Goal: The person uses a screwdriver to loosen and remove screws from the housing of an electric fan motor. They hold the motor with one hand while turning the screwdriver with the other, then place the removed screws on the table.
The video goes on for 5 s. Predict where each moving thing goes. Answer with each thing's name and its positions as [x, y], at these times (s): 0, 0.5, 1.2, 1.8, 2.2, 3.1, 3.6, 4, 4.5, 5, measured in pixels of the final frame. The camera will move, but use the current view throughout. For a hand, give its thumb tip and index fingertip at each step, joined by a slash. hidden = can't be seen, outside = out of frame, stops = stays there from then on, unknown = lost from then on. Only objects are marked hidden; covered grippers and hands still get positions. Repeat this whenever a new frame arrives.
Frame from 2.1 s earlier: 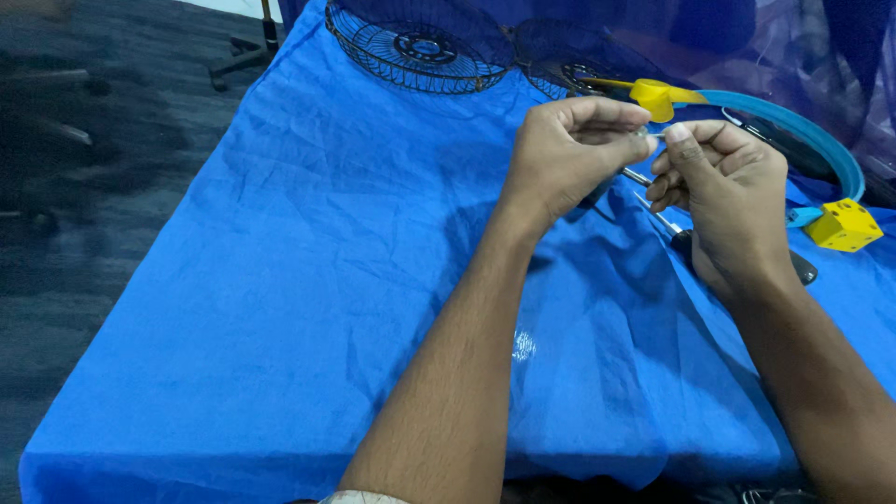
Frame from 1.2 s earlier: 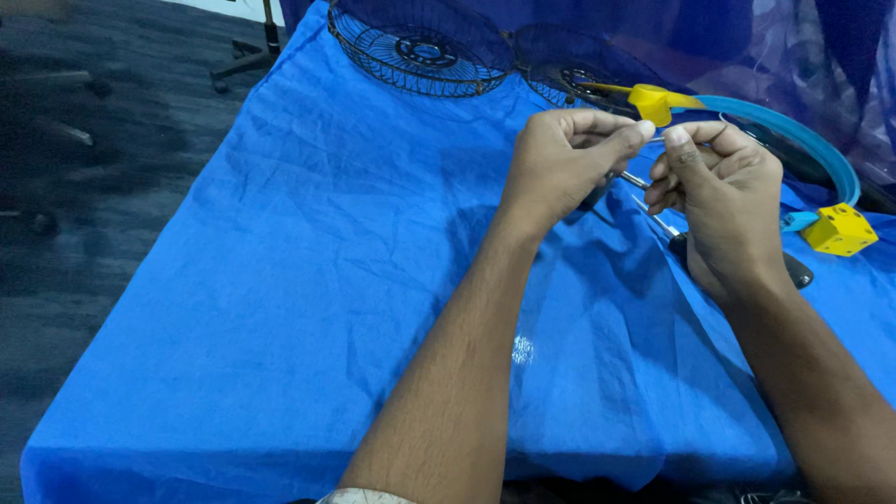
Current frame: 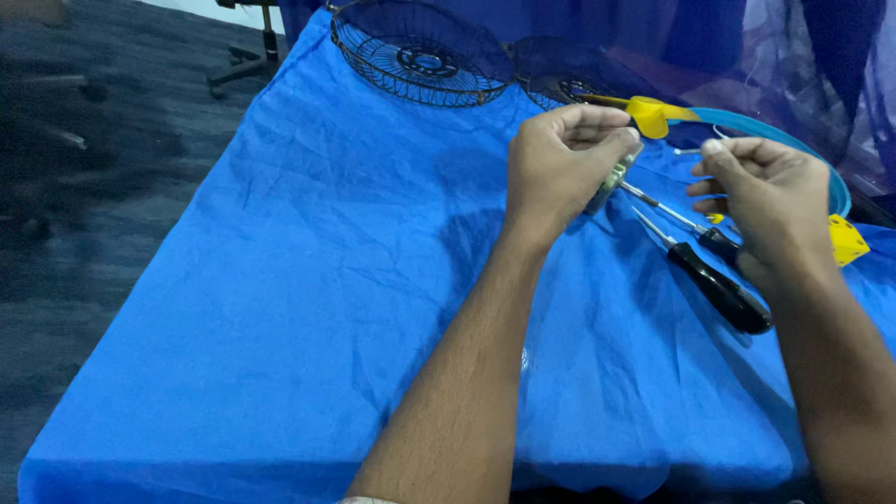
small metal fan motor: [610, 175] [613, 138] [590, 126] [563, 125] [565, 129] [558, 129] [556, 134] [555, 135] [551, 133] [560, 137]
black-handled screwdriver: [696, 269] [696, 269] [686, 244] [675, 219] [635, 247] [678, 212] [668, 195] [668, 196] [690, 175] [673, 196]
small silver screw: [689, 151] [734, 223] [734, 223] hidden hidden hidden hidden hidden hidden hidden
left hand: [638, 127]/[630, 112] [652, 130]/[604, 99] [614, 143]/[571, 97] [587, 145]/[558, 90] [582, 144]/[565, 91] [580, 145]/[553, 96] [581, 154]/[550, 98] [580, 159]/[553, 102] [585, 155]/[555, 106] [586, 160]/[561, 112]
right hand: [706, 151]/[702, 160] [756, 205]/[759, 203] [699, 245]/[700, 260] [722, 201]/[705, 221] [684, 228]/[689, 226] [678, 215]/[675, 223] [667, 221]/[670, 229] [687, 212]/[667, 232] [695, 204]/[671, 227] [699, 209]/[650, 251]

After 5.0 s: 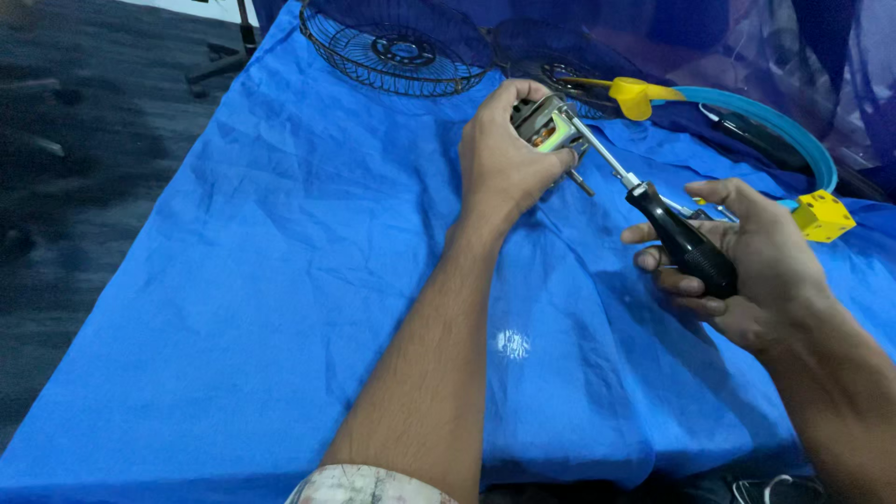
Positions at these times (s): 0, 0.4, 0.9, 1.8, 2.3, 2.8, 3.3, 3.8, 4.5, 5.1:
black-handled screwdriver: [650, 203] [661, 191] [660, 184] [654, 181] [651, 185] [648, 181] [645, 184] [643, 189] [647, 182] [652, 182]
left hand: [574, 150]/[546, 102] [575, 147]/[543, 96] [570, 143]/[541, 94] [560, 132]/[534, 89] [558, 134]/[532, 94] [550, 134]/[532, 94] [557, 134]/[534, 93] stops
right hand: [692, 196]/[643, 242] [700, 197]/[661, 217] [693, 201]/[677, 192] [703, 196]/[703, 170] [697, 199]/[686, 182] [696, 204]/[691, 187] [701, 190]/[676, 212] [690, 192]/[649, 217] [702, 198]/[685, 199] [686, 216]/[682, 194]

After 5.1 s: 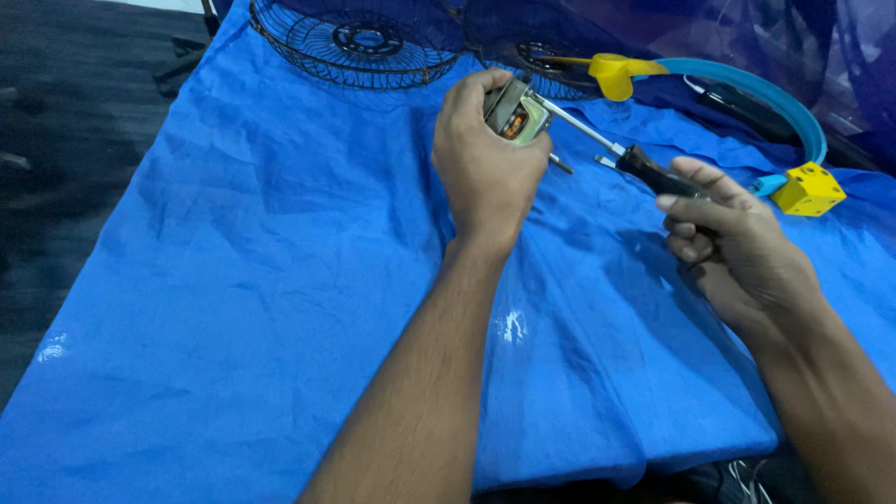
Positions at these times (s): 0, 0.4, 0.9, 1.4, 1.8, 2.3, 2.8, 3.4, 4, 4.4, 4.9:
small metal fan motor: [514, 115] [515, 115] [515, 114] [516, 118] [519, 117] [518, 114] [522, 114] [529, 114] [538, 121] stops
black-handled screwdriver: [636, 162] [632, 166] [633, 163] [628, 172] [635, 169] [639, 164] [647, 155] [655, 153] [667, 152] [666, 154] [680, 146]
left hand: [533, 121]/[503, 78] [533, 124]/[506, 85] [536, 120]/[506, 77] [537, 124]/[506, 82] [537, 123]/[508, 81] [539, 122]/[509, 82] [540, 125]/[515, 84] [544, 124]/[516, 81] [550, 130]/[530, 83] stops
right hand: [673, 197]/[668, 173] [696, 188]/[670, 179] [698, 171]/[670, 178] [692, 176]/[661, 188] [706, 180]/[671, 180] [687, 190]/[684, 162] [701, 181]/[711, 152] [754, 160]/[720, 170] [761, 150]/[732, 176] [751, 164]/[742, 160] [726, 157]/[749, 139]

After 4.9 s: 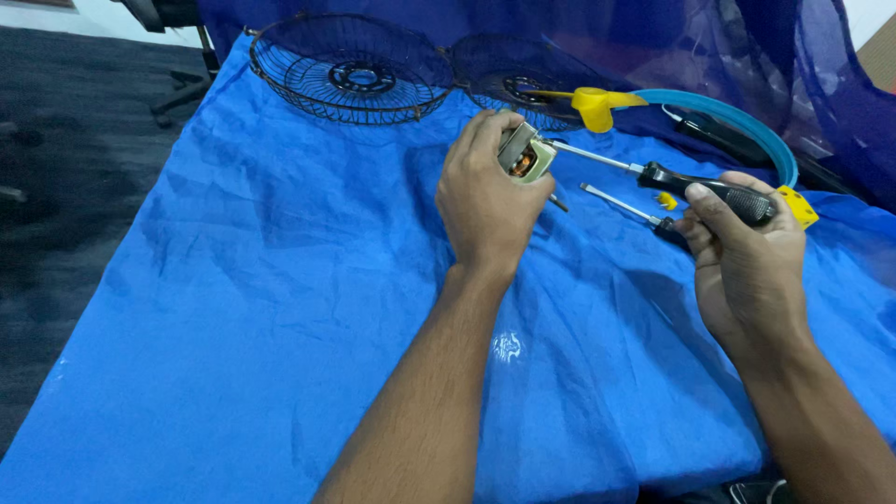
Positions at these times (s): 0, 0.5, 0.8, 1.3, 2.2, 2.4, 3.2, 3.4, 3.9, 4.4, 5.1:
small metal fan motor: [525, 155] [522, 151] [514, 142] stops
black-handled screwdriver: [661, 178] [658, 144] [649, 158] [640, 158] stops
left hand: [537, 166]/[515, 121] [531, 164]/[516, 117] [532, 154]/[503, 109] [527, 150]/[499, 109] stops
right hand: [704, 188]/[725, 171] [728, 129]/[714, 139] [715, 144]/[694, 172] [713, 150]/[701, 131] [706, 161]/[689, 161] stops

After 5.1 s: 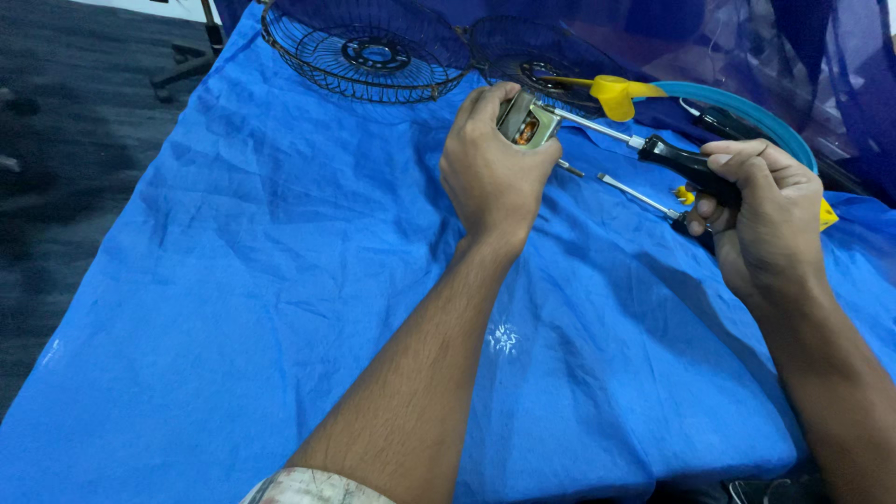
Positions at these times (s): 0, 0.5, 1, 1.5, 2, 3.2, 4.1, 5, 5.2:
black-handled screwdriver: [657, 150] [651, 160] [643, 170] [651, 155] [649, 161] [649, 157] [651, 147] stops
right hand: [723, 158]/[712, 157] [723, 153]/[684, 164] [694, 166]/[659, 172] [721, 146]/[680, 171] [718, 154]/[687, 159] [714, 153]/[678, 179] [712, 163]/[708, 141] [724, 150]/[695, 151] [717, 163]/[717, 134]

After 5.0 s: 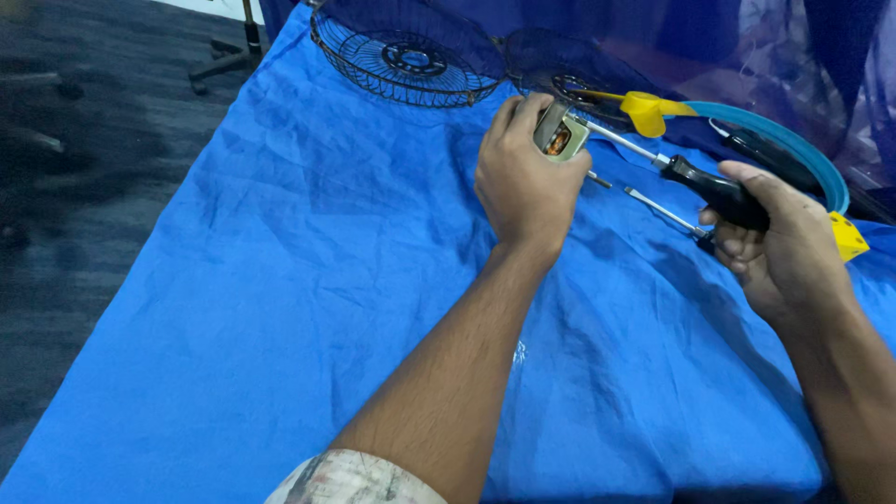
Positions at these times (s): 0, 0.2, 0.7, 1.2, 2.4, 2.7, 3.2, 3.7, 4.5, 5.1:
small metal fan motor: [560, 133] [560, 135] [560, 132] [560, 128] [542, 125] [531, 117] [547, 123] [537, 120] stops
black-handled screwdriver: [679, 169] [684, 166] [681, 165] [692, 128] [677, 140] [688, 130] [685, 134] [685, 133] [678, 138] [670, 140]
left hand: [573, 147]/[550, 104] [572, 146]/[550, 100] [574, 146]/[551, 99] [572, 143]/[550, 96] [558, 132]/[527, 92] [549, 123]/[513, 91] [563, 135]/[535, 93] [554, 127]/[518, 87] stops
right hand: [755, 173]/[725, 173] [747, 186]/[748, 157] [761, 171]/[717, 190] [747, 131]/[736, 113] [712, 151]/[712, 144] [725, 147]/[728, 141] [720, 142]/[724, 144] [722, 142]/[726, 144] [716, 146]/[717, 147] [709, 149]/[702, 151]

